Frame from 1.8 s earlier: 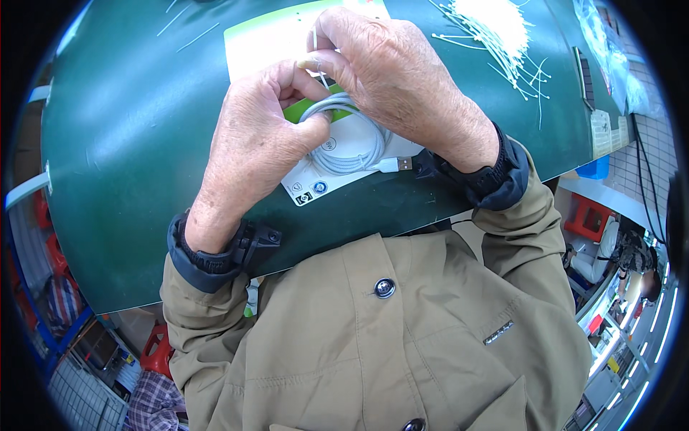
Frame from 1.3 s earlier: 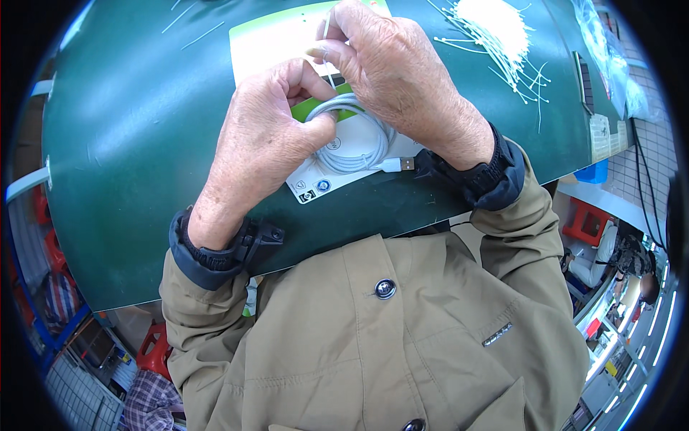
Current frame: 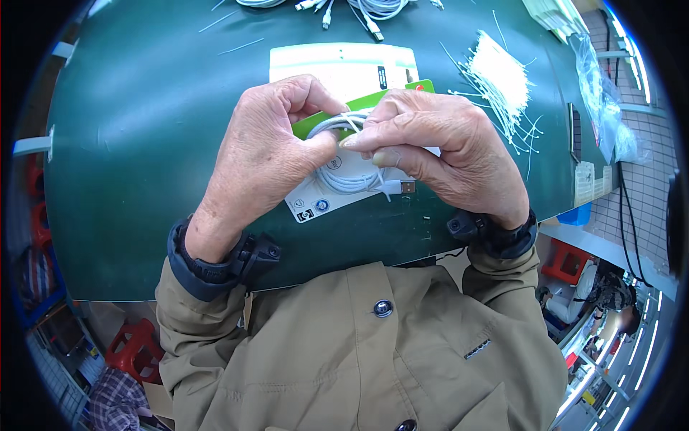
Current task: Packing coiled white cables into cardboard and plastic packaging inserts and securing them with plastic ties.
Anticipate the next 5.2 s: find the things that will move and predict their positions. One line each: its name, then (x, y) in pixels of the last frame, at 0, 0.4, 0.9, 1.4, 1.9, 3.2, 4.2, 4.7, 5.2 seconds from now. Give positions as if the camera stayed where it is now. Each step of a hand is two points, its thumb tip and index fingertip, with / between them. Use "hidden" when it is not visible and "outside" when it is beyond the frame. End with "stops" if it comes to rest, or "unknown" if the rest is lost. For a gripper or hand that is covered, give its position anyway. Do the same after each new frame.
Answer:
green and white cardboard packaging card: (353, 154) (347, 148) (340, 147) (341, 150) (340, 153) (378, 148) (399, 162) (395, 167) (359, 69)
coiled white USB cable: (347, 153) (341, 148) (336, 148) (337, 151) (337, 153) (348, 159) (374, 169) (381, 175) (346, 87)
white plastic zip tie: (358, 131) (352, 123) (351, 128) (350, 125) (347, 124) (320, 136) (358, 128) (360, 128) hidden
left hand: (334, 134)/(343, 119) (321, 129)/(331, 113) (320, 126)/(328, 113) (318, 130)/(330, 114) (324, 130)/(333, 115) (318, 139)/(334, 119) (356, 182)/(381, 157) (359, 165)/(369, 161) (335, 67)/(321, 33)
right hand: (374, 162)/(353, 147) (368, 142)/(352, 135) (364, 140)/(371, 139) (363, 133)/(376, 135) (364, 137)/(367, 142) (374, 171)/(351, 105) (373, 111)/(376, 116) (385, 93)/(389, 95) (378, 87)/(361, 58)

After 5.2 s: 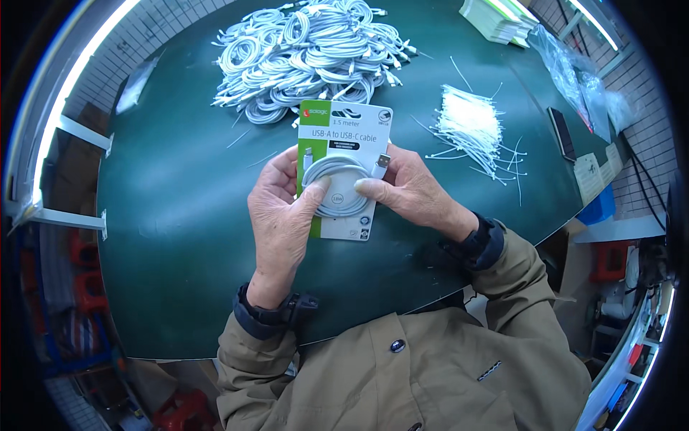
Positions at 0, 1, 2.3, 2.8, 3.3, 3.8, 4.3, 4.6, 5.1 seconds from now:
green and white cardboard packaging card: (342, 170) (344, 172) (345, 181) (365, 159) (370, 155) (361, 166) (358, 175) (359, 174) (366, 176)
coiled white USB cable: (337, 186) (349, 193) (350, 190) (360, 160) (368, 165) (362, 181) (358, 186) (357, 185) (366, 190)
left hand: (324, 175)/(311, 148) (350, 176)/(348, 154) (333, 172)/(339, 155) (378, 231)/(392, 186) (383, 235)/(390, 188) (353, 190)/(339, 159) (336, 190)/(335, 162) (336, 191)/(333, 158) (345, 198)/(339, 166)
right hand: (357, 182)/(344, 159) (360, 167)/(340, 160) (355, 168)/(349, 153) (371, 143)/(369, 131) (372, 148)/(370, 132) (362, 164)/(359, 144) (363, 165)/(353, 150) (362, 167)/(356, 152) (357, 178)/(357, 158)

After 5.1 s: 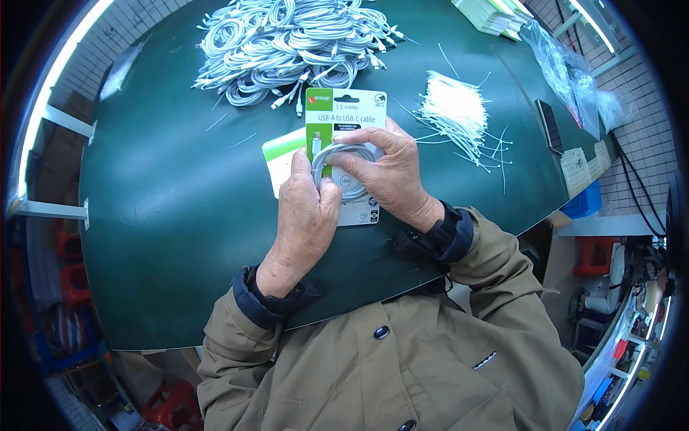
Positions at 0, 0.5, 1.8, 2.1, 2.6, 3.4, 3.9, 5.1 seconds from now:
green and white cardboard packaging card: (344, 158) (322, 146) (308, 96) (310, 86) (304, 103) (295, 128) (210, 115) (252, 142)
coiled white USB cable: (344, 172) (315, 162) (309, 118) (305, 123) (297, 135) (286, 152) (227, 117) (269, 130)
white plastic zip tie: hidden hidden hidden hidden hidden hidden (414, 145) (420, 103)
left hand: (323, 180)/(318, 148) (299, 160)/(292, 129) (303, 114)/(266, 81) (297, 105)/(245, 76) (293, 126)/(277, 128) (261, 143)/(253, 125) (178, 139)/(191, 119) (243, 148)/(246, 129)
right hand: (336, 160)/(336, 140) (374, 110)/(392, 60) (323, 130)/(330, 109) (309, 122)/(316, 107) (308, 134)/(313, 131) (357, 124)/(355, 117) (426, 148)/(426, 141) (416, 106)/(414, 100)

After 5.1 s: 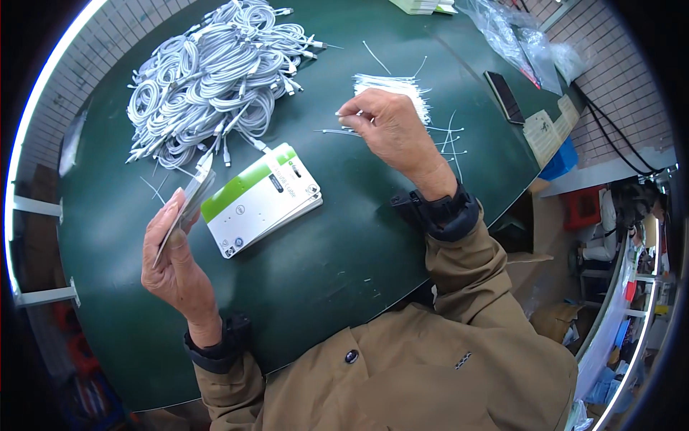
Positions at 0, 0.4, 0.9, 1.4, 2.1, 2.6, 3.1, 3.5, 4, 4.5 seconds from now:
green and white cardboard packaging card: (183, 215) (210, 204) (228, 206) (227, 207) (226, 208) (218, 209) (220, 209) (215, 211) (275, 241) (274, 261)
coiled white USB cable: (195, 199) hidden hidden hidden hidden hidden hidden hidden (277, 250) (280, 269)
white plastic zip tie: hidden hidden (186, 179) (190, 175) (197, 169) (192, 168) (196, 168) (191, 169) (247, 218) (316, 272)
white plastic zip tie: (350, 115) (317, 122) (308, 196) (290, 216) (285, 221) (288, 227) (294, 233) (284, 229) (275, 179) hidden
left hand: (175, 226)/(175, 203) (223, 221)/(203, 213) (255, 224)/(230, 225) unknown
right hand: (347, 120)/(344, 113) (324, 141)/(318, 136) (331, 194)/(327, 184) (306, 222)/(305, 208) (290, 226)/(290, 218) (276, 229)/(271, 222) (276, 232)/(266, 231) (266, 230)/(257, 228) (274, 224)/(272, 216) (261, 194)/(259, 192)

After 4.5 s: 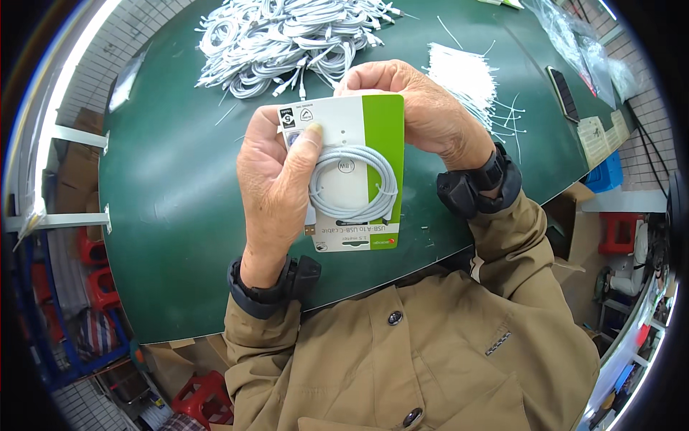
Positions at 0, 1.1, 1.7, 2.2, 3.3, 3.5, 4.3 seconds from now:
green and white cardboard packaging card: (347, 175) (296, 146) (297, 134) (301, 126) (309, 129) (311, 125) (302, 122)
coiled white USB cable: (351, 184) (306, 145) (313, 138) (314, 129) (322, 129) (326, 125) (317, 125)
left hand: (314, 125)/(308, 114) (257, 122)/(254, 123) (272, 124)/(264, 121) (305, 127)/(280, 112) (308, 129)/(292, 120) (313, 132)/(295, 123) (303, 141)/(285, 132)
right hand: (348, 107)/(342, 111) (315, 147)/(317, 134) (320, 138)/(328, 136) (326, 138)/(336, 136) (324, 130)/(330, 123) (326, 133)/(334, 130) (323, 135)/(331, 131)

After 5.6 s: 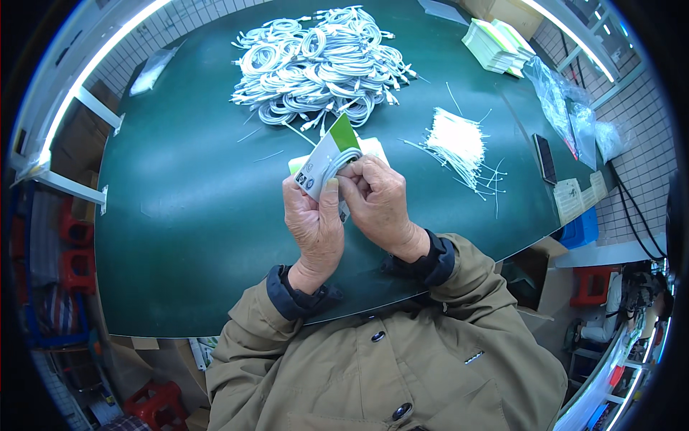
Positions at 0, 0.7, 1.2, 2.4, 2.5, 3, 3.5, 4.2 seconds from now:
white plastic zip tie: (301, 135) (303, 133) (305, 131) (283, 133) (283, 133) (284, 130) (285, 128) (344, 176)
left hand: (330, 182)/(313, 166) (331, 180)/(316, 166) (334, 179)/(319, 167) (317, 179)/(296, 161) (317, 180)/(296, 161) (320, 179)/(299, 163) (319, 177)/(297, 160) (324, 173)/(307, 159)
right hand: (340, 179)/(347, 174) (345, 174)/(349, 170) (346, 172)/(354, 173) (342, 178)/(344, 176) (341, 179)/(346, 177) (344, 177)/(350, 175) (347, 178)/(353, 174) (352, 188)/(353, 191)

